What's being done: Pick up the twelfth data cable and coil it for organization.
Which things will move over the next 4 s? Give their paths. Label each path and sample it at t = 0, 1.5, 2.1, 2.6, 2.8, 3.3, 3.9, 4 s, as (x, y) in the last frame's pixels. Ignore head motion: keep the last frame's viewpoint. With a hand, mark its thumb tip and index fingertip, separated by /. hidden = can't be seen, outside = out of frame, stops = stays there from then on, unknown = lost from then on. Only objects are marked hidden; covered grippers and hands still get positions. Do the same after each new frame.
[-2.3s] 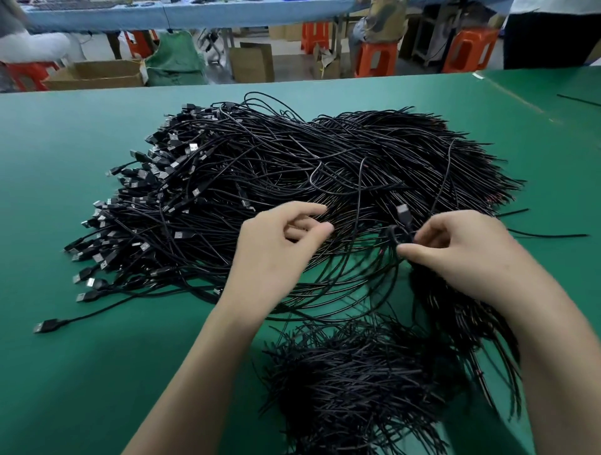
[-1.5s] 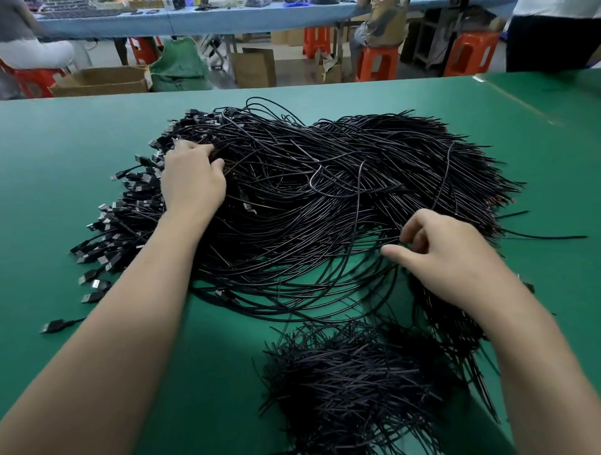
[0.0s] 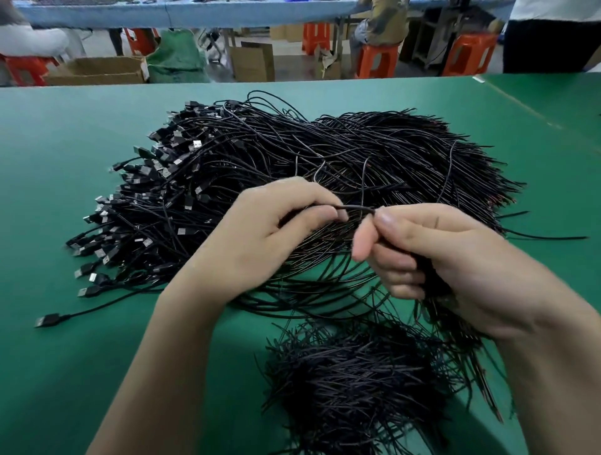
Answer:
black USB data cable: (359, 208) (415, 205) (371, 203) (400, 221) (390, 217) (444, 177) (412, 202) (431, 187)
left hand: (326, 212)/(341, 215) (360, 213)/(363, 234) (379, 221)/(358, 242) (357, 191)/(375, 207) (365, 214)/(392, 223) (393, 224)/(376, 247) (366, 204)/(400, 230) (379, 221)/(417, 242)
right hand: (368, 218)/(350, 260) (458, 142)/(406, 123) (366, 189)/(359, 245) (396, 185)/(382, 232) (428, 150)/(400, 161) (430, 159)/(398, 164) (418, 159)/(386, 183) (431, 153)/(396, 173)

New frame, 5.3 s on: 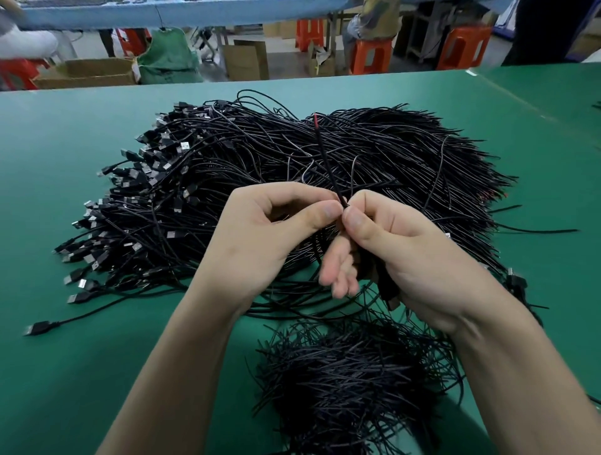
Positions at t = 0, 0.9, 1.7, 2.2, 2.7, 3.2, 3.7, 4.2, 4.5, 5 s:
black USB data cable: (359, 239) (331, 226) (332, 210) (320, 202) (342, 198) (341, 195) (336, 199) (345, 201) (335, 205) (343, 209)
black twist tie: hidden hidden hidden hidden hidden (297, 252) (337, 223) (339, 218) (341, 220) (350, 209)
left hand: (335, 210)/(339, 206) (318, 187)/(322, 191) (332, 184)/(330, 223) (324, 185)/(338, 194) (284, 282)/(257, 293) (301, 251)/(293, 253) (338, 217)/(347, 213) (330, 226)/(344, 198) (329, 219)/(334, 225) (334, 206)/(351, 205)
right hand: (346, 208)/(340, 231) (325, 215)/(298, 251) (323, 212)/(320, 212) (321, 209)/(318, 236) (349, 202)/(349, 240) (348, 200)/(350, 240) (339, 202)/(349, 240) (347, 196)/(334, 241) (339, 204)/(339, 243) (349, 206)/(348, 248)

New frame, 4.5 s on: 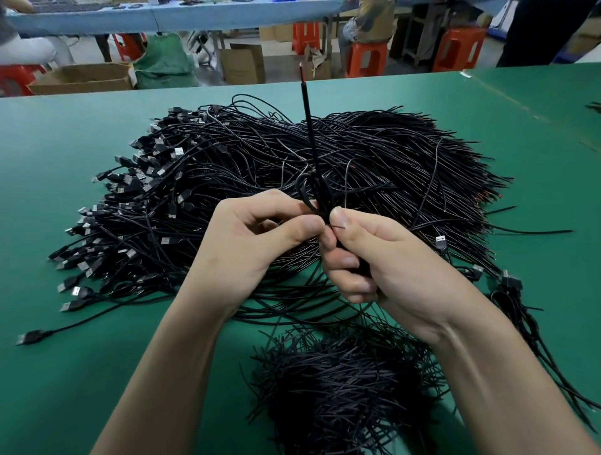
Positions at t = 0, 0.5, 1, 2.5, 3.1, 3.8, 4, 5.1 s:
black USB data cable: (327, 211) (335, 215) (323, 221) (337, 206) (340, 231) (333, 215) (335, 230) (354, 212)
black twist tie: (332, 225) (342, 214) (328, 216) (344, 214) (343, 222) (341, 216) (341, 227) (359, 211)
left hand: (321, 225)/(326, 230) (326, 212)/(343, 211) (318, 210)/(330, 227) (339, 224)/(317, 170) (328, 209)/(347, 216) (326, 227)/(341, 206) (324, 215)/(343, 218) (336, 228)/(347, 203)
right hand: (331, 210)/(331, 249) (341, 212)/(339, 254) (323, 223)/(317, 255) (350, 206)/(352, 213) (346, 216)/(345, 218) (346, 219)/(349, 222) (345, 220)/(337, 218) (356, 219)/(354, 223)

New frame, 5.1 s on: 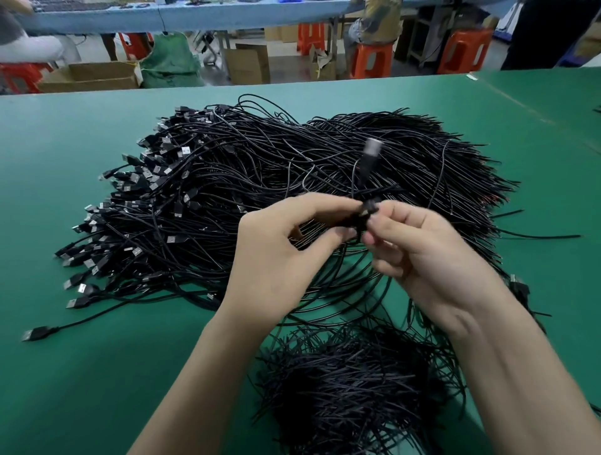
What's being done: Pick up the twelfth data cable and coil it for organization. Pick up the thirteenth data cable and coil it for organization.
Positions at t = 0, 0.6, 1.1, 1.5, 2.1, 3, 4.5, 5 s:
black USB data cable: (362, 214) (410, 234) (421, 266) hidden hidden hidden hidden hidden
black USB data cable: hidden hidden hidden (236, 205) (245, 184) (305, 234) (366, 233) (381, 191)
black twist tie: (367, 213) (415, 237) hidden hidden hidden hidden hidden hidden
left hand: (343, 230)/(356, 205) (341, 236)/(349, 233) (245, 198)/(247, 192) (251, 204)/(233, 206) (252, 170)/(262, 187) (314, 243)/(313, 259) (352, 212)/(345, 254) unknown
right hand: (364, 221)/(363, 225) (400, 243)/(418, 251) (411, 247)/(434, 238) (372, 241)/(388, 244) (400, 290)/(389, 273) (430, 265)/(425, 255) (361, 245)/(352, 279) (430, 180)/(461, 264)

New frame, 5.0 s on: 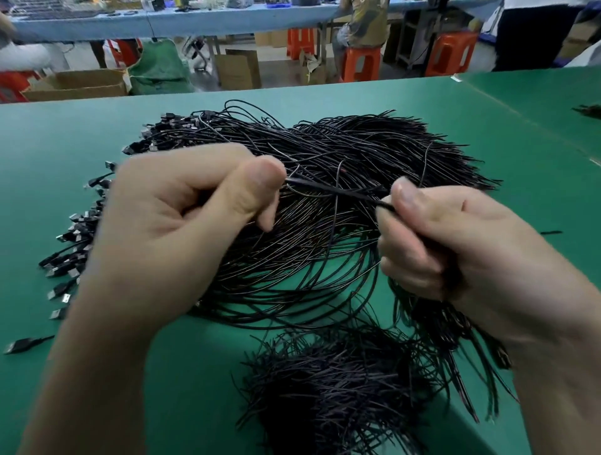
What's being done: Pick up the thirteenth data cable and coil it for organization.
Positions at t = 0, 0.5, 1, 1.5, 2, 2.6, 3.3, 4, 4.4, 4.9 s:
black USB data cable: (347, 194) (361, 209) (391, 200) (345, 250) (400, 204) (339, 272) (341, 221) (339, 263) (340, 257) (323, 239)
right hand: (393, 183)/(424, 263) (383, 221)/(392, 275) (391, 173)/(355, 178) (333, 223)/(335, 289) (429, 145)/(382, 160) (321, 241)/(305, 299) (327, 218)/(335, 247) (322, 236)/(301, 268) (321, 223)/(322, 240) (333, 209)/(308, 232)

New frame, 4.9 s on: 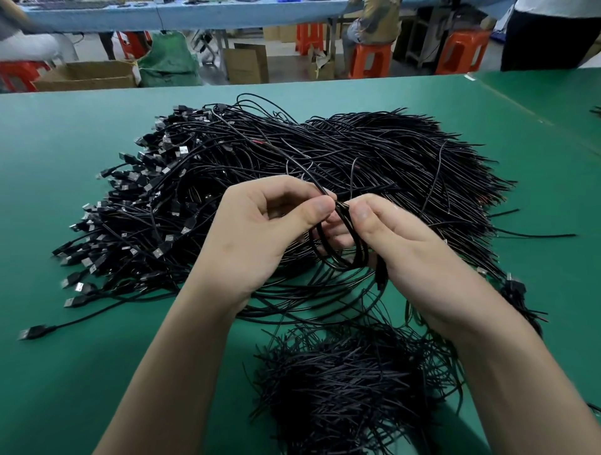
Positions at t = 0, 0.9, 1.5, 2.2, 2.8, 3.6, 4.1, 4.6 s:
black USB data cable: (344, 235) (341, 213) (349, 208) (361, 203) (351, 201) (362, 200) (349, 208) (354, 220)
black twist tie: hidden hidden hidden (338, 363) (335, 217) (350, 215) (352, 207) (356, 207)
left hand: (327, 208)/(330, 208) (348, 189)/(333, 230) (351, 213)/(363, 213) (341, 357)/(335, 352) (332, 210)/(338, 213) (342, 222)/(358, 195) (347, 209)/(365, 214) (349, 202)/(368, 220)
right hand: (355, 204)/(327, 227) (333, 215)/(328, 216) (349, 210)/(354, 245) (365, 205)/(370, 240) (354, 200)/(356, 237) (365, 195)/(363, 231) (349, 210)/(346, 244) (352, 222)/(344, 246)

